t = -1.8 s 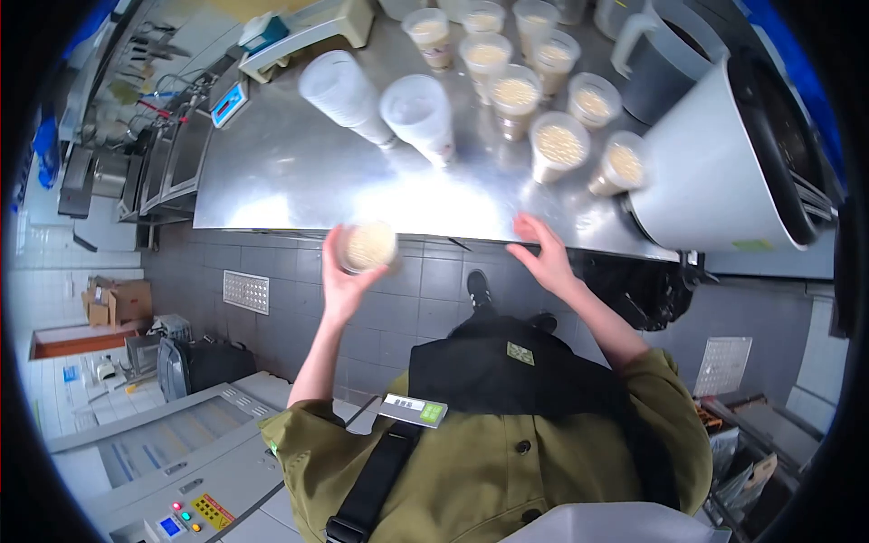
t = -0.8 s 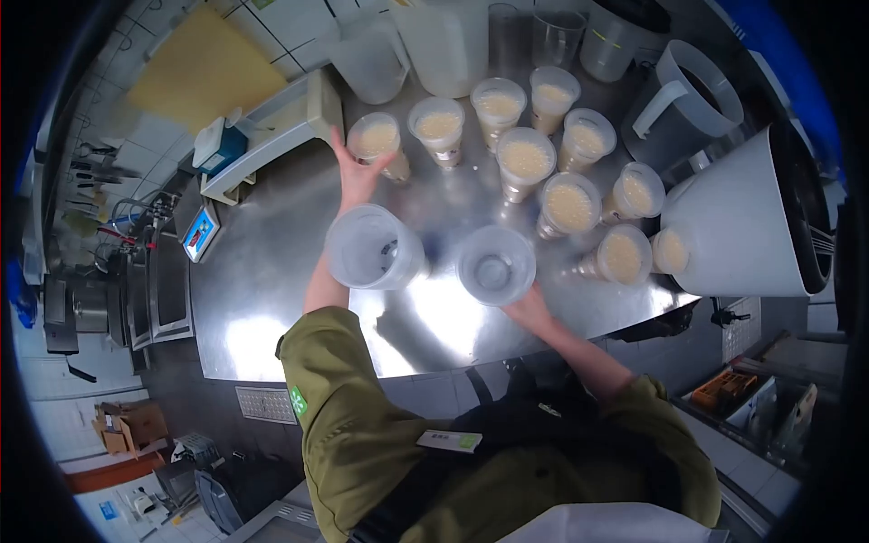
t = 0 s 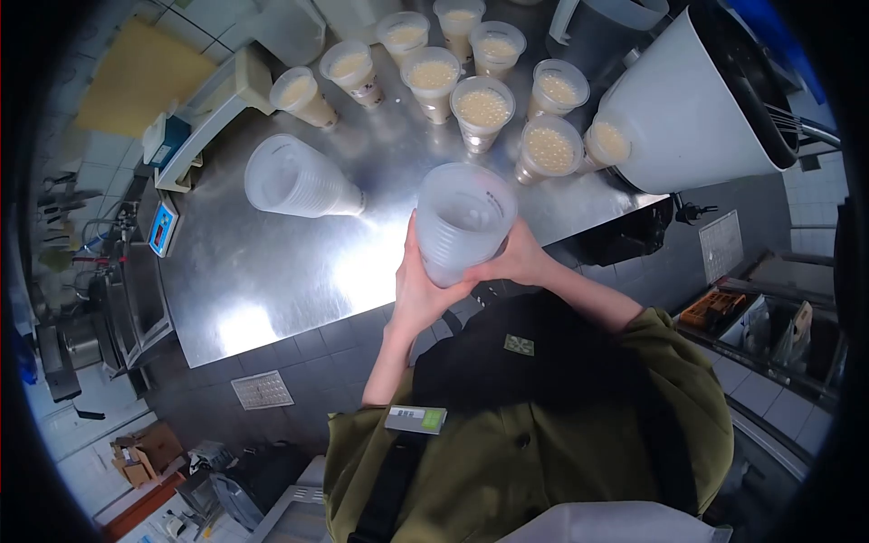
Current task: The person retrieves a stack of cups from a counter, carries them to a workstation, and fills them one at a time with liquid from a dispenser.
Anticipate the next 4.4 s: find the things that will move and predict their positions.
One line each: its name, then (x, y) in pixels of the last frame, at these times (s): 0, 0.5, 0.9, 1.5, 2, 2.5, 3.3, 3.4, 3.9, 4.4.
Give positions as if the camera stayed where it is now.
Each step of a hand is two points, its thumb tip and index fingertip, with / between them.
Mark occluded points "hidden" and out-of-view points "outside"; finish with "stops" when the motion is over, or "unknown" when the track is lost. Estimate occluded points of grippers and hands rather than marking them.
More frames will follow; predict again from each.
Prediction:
stack of printed plastic cups: (462, 224) (518, 153) (516, 195) (518, 153) (417, 181) stops
clear plastic drink cup: hidden (388, 244) (369, 229) stops
clear plastic drink cup: hidden hidden hidden (450, 297) (473, 293) (659, 246) (665, 228) stops
left hand: (475, 280)/(417, 212) (423, 274)/(356, 235) (461, 306)/(383, 277) (477, 333)/(416, 281) (498, 319)/(431, 283) (659, 267)/(654, 212) (669, 249)/(655, 207) stops
right hand: (467, 275)/(469, 182) (520, 200)/(534, 135) (513, 247)/(538, 166) (515, 191)/(559, 102) (448, 223)/(492, 141) (701, 224)/(707, 198) (699, 242)/(702, 229) stops

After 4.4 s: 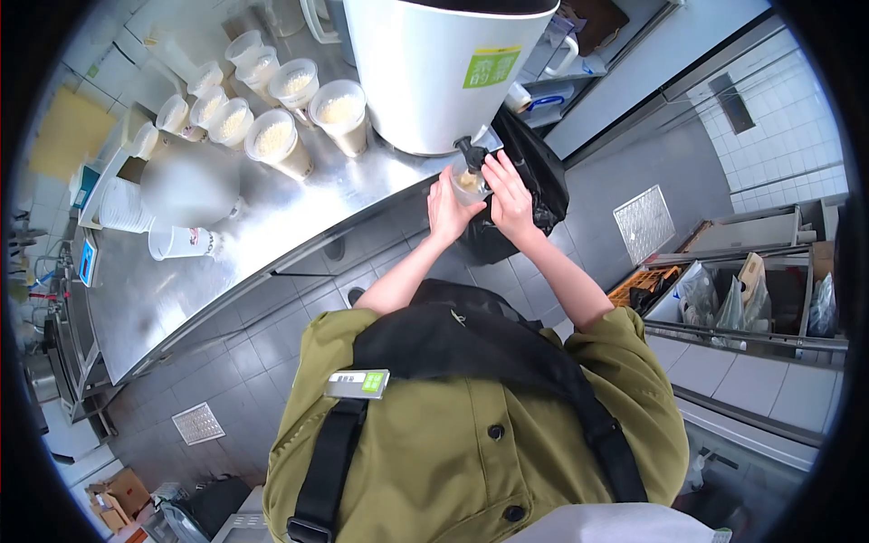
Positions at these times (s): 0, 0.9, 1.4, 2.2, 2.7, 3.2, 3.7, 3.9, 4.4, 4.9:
clear plastic drink cup: (468, 183) (470, 183) (470, 185) (472, 185) (473, 186) (472, 183) (472, 183) (473, 184) (458, 207) (316, 259)
left hand: (482, 207)/(448, 165) (482, 207)/(449, 165) (482, 207)/(451, 166) (482, 208)/(450, 166) (483, 208)/(453, 166) (481, 208)/(452, 166) (479, 210)/(451, 168) (479, 209)/(452, 167) (462, 237)/(437, 190) (344, 277)/(292, 253)

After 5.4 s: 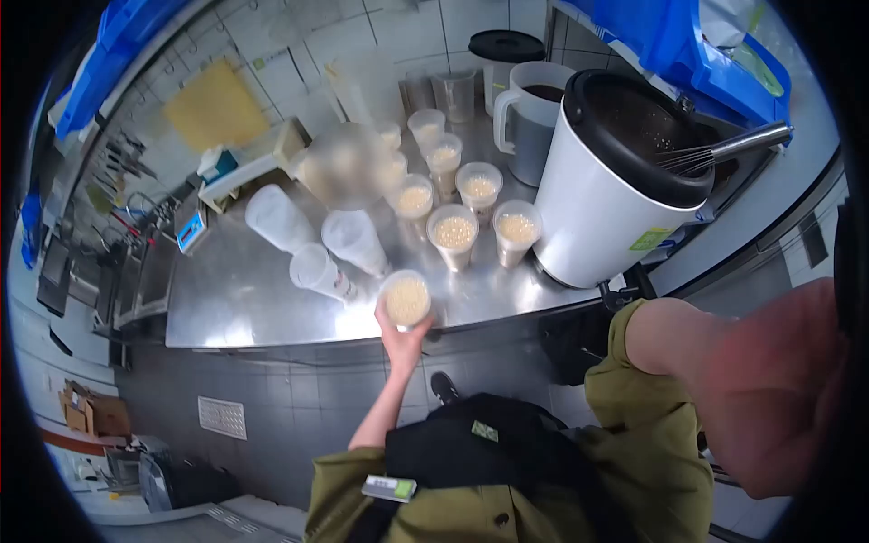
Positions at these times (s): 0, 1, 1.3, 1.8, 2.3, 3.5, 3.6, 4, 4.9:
clear plastic drink cup: (320, 273) (320, 273) (310, 275) (564, 354) (592, 328) (594, 312) stops
clear plastic drink cup: (405, 300) (410, 257) stops
left hand: (433, 320)/(388, 296) (357, 296)/(310, 301) (328, 278)/(279, 285) (565, 370)/(561, 318) (608, 343)/(588, 297) stops

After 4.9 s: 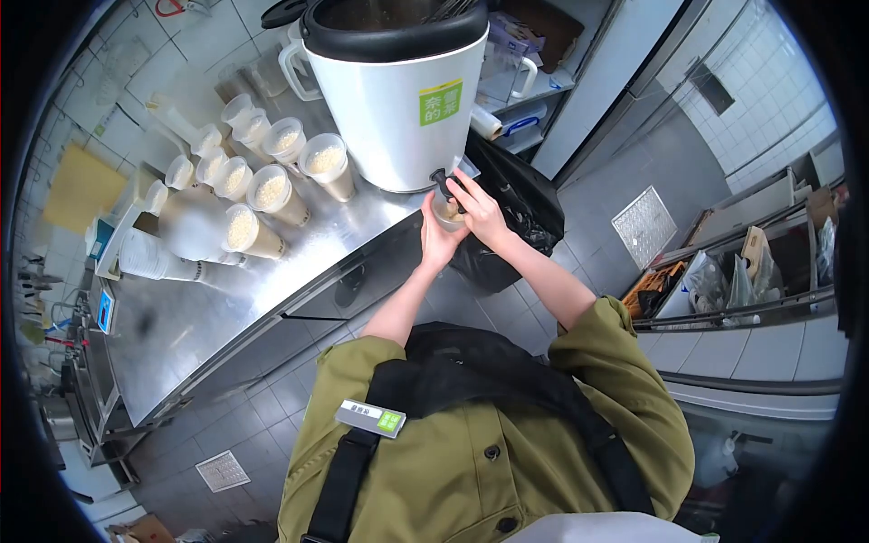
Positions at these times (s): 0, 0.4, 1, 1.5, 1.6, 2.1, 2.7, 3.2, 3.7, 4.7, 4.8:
clear plastic drink cup: (448, 212) (447, 210) (448, 210) (447, 210) (448, 210) (447, 210) (447, 211) (447, 211) (452, 213) (117, 316) (113, 299)
right hand: (456, 201)/(448, 182) (460, 199)/(448, 181) (459, 202)/(448, 182) (460, 201)/(449, 182) (460, 201)/(449, 182) (462, 201)/(449, 182) (462, 201)/(449, 183) (463, 201)/(451, 177) (490, 171)/(488, 160) (188, 266)/(168, 219) (190, 263)/(168, 215)

